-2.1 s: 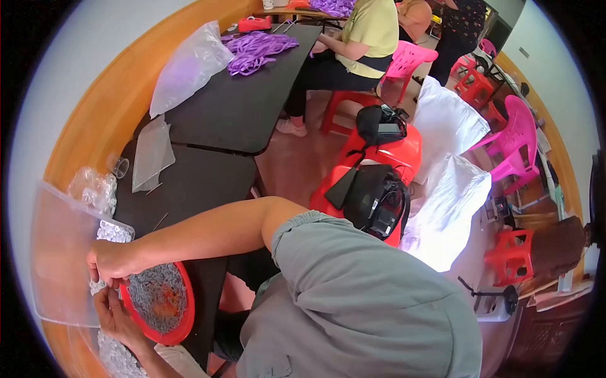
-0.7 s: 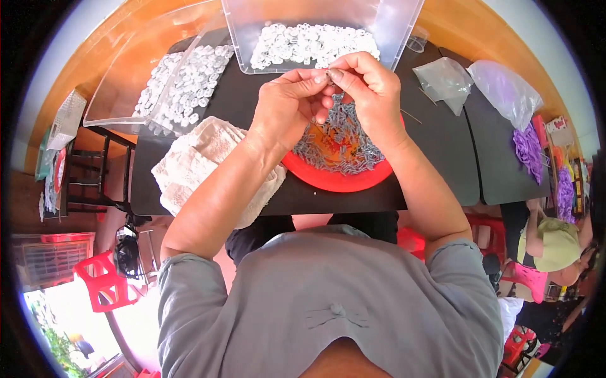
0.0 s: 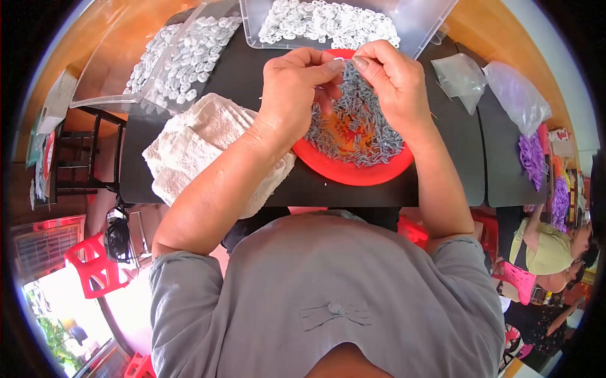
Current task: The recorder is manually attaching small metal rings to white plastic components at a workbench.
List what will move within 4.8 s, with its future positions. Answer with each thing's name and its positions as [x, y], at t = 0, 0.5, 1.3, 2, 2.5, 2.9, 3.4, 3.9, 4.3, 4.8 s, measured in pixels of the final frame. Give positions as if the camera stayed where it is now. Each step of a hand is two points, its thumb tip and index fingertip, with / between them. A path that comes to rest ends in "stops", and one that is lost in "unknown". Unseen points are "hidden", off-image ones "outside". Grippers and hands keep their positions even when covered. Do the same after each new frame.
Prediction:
white plastic oval cap: hidden hidden hidden [364, 135] [364, 139] [364, 139] [374, 149] [372, 144] [371, 136] [371, 134]
left hand: [334, 61]/[338, 68] [336, 63]/[340, 69] [337, 62]/[338, 68] [343, 73]/[341, 78] [335, 69]/[336, 74] [342, 74]/[340, 77] [347, 82]/[348, 83] [348, 80]/[346, 82] [350, 84]/[349, 87] [351, 87]/[350, 88]
right hand: [357, 59]/[361, 60] [354, 63]/[358, 62] [358, 63]/[356, 57] [366, 16]/[367, 14] [374, 131]/[375, 125] [376, 137]/[372, 130] [377, 135]/[371, 129] [381, 148]/[376, 140] [386, 136]/[379, 131] [388, 137]/[377, 129]

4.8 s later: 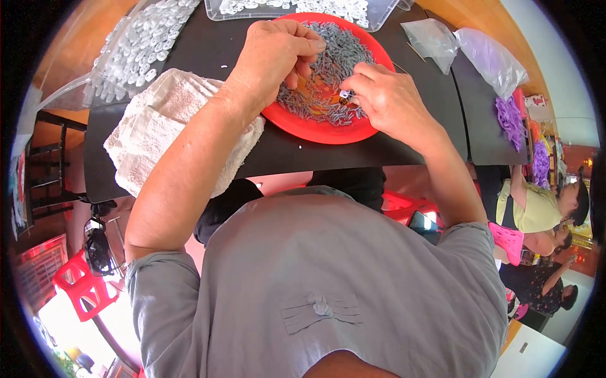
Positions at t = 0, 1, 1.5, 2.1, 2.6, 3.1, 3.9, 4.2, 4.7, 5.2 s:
white plastic buckle base: hidden [339, 53] [324, 40] [330, 42] hidden hidden [312, 11] [310, 13] [331, 20] [333, 33]
white plastic oval cap: hidden hidden hidden hidden [319, 2] [324, 4] [333, 9] [329, 10] [336, 17] [335, 27]
left hand: [319, 44]/[318, 46] [340, 52]/[336, 59] [326, 45]/[322, 54] [330, 44]/[328, 52] [273, 11]/[283, 17] [267, 1]/[281, 4] [311, 17]/[310, 23] [309, 17]/[311, 26] [336, 28]/[328, 17] [341, 41]/[340, 17]
right hand: [363, 96]/[351, 88] [348, 55]/[345, 55] outside outside [319, 1]/[320, 1] [273, 41]/[268, 29] [344, 11]/[335, 8] [340, 13]/[332, 8] [351, 17]/[340, 13] [347, 22]/[338, 30]

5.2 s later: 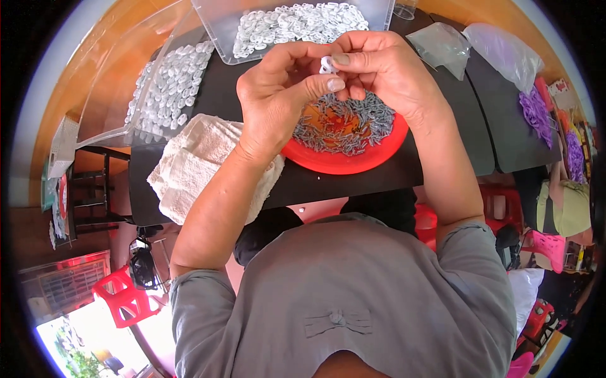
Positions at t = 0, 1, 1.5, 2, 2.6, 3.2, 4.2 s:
white plastic buckle base: [326, 70] [321, 59] [314, 61] [312, 52] [314, 59] [313, 62] [309, 55]
white plastic oval cap: [328, 62] [326, 57] [324, 60] hidden hidden hidden [325, 47]
left hand: [334, 77]/[328, 53] [313, 64]/[316, 63] [313, 64]/[318, 72] [308, 57]/[317, 62] [318, 61]/[316, 69] [315, 69]/[316, 76] [310, 57]/[313, 69]
right hand: [336, 56]/[332, 65] [335, 53]/[327, 47] [336, 55]/[327, 48] [335, 53]/[330, 45] [333, 56]/[331, 53] [330, 63]/[323, 61] [336, 49]/[322, 36]

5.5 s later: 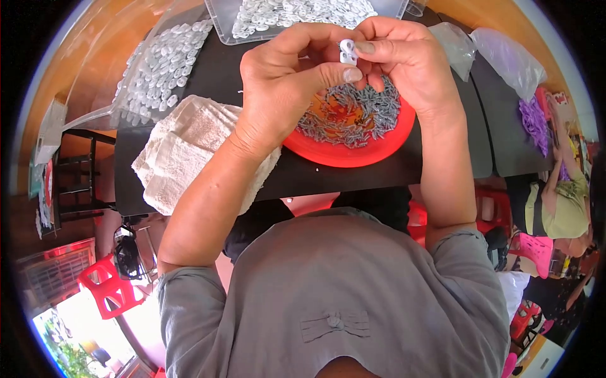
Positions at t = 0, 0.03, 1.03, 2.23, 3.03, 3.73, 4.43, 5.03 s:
white plastic oval cap: [347, 46] [347, 47] [339, 51] [337, 54] hidden hidden hidden hidden
white plastic buckle base: hidden hidden hidden hidden hidden [300, 28] [316, 39] [331, 50]
left hand: [352, 65]/[347, 37] [355, 67]/[350, 37] [352, 70]/[343, 43] [347, 66]/[333, 51] [272, 43]/[268, 36] [288, 33]/[289, 40] [321, 35]/[333, 50] [330, 51]/[331, 59]
right hand: [362, 36]/[350, 45] [360, 38]/[350, 47] [357, 42]/[344, 55] [355, 44]/[345, 58] [345, 68]/[345, 64] [343, 44]/[339, 42] [336, 49]/[332, 41] [345, 50]/[336, 44]

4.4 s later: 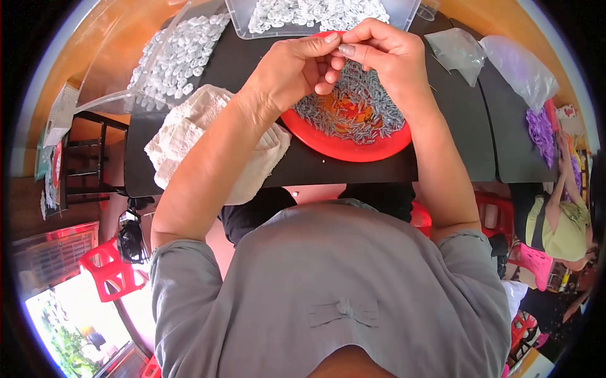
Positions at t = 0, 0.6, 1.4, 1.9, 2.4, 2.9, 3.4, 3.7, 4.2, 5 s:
white plastic buckle base: [328, 39] [342, 50] [334, 49] [345, 52] [338, 56] [328, 50] [334, 49] [337, 48] [332, 43] [329, 41]
left hand: [333, 35]/[344, 50] [341, 51]/[341, 59] [326, 47]/[332, 52] [335, 49]/[340, 55] [335, 55]/[338, 53] [324, 48]/[330, 48] [331, 50]/[336, 51] [333, 48]/[338, 49] [331, 45]/[334, 44] [330, 43]/[328, 44]
right hand: [346, 49]/[343, 42] [355, 50]/[347, 45] [358, 59]/[352, 54] [359, 48]/[349, 44] [361, 57]/[351, 46] [353, 74]/[346, 68] [357, 44]/[350, 40] [353, 42]/[344, 37] [348, 42]/[345, 41] [341, 44]/[339, 43]

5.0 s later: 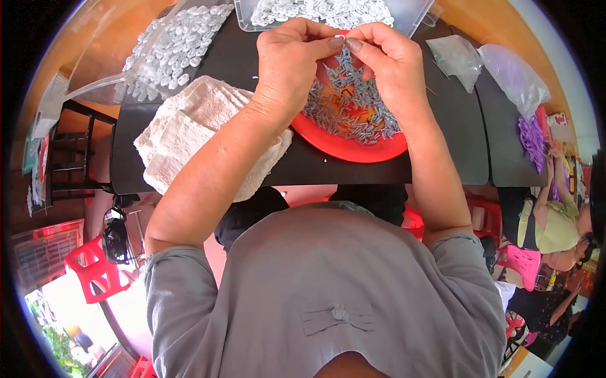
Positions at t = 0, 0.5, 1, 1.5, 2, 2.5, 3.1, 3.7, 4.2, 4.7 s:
white plastic buckle base: [340, 38] [342, 41] [341, 44] [340, 45] [338, 46] [337, 47] [332, 29] [367, 31] [376, 40] [381, 52]
white plastic oval cap: hidden hidden hidden hidden hidden hidden [359, 30] [383, 33] [378, 36] [381, 45]
left hand: [341, 40]/[339, 41] [341, 43]/[340, 50] [340, 47]/[338, 55] [334, 55]/[329, 59] [338, 56]/[335, 60] [335, 52]/[332, 55] [330, 30]/[332, 39] [365, 31]/[365, 42] [377, 46]/[374, 42] [384, 59]/[380, 39]
right hand: [352, 42]/[349, 42] [357, 44]/[353, 41] [359, 49]/[355, 42] [353, 59]/[350, 56] [329, 20]/[323, 14] [295, 19]/[295, 19] [370, 28]/[359, 34] [394, 34]/[383, 39] [392, 37]/[379, 41] [394, 39]/[384, 54]

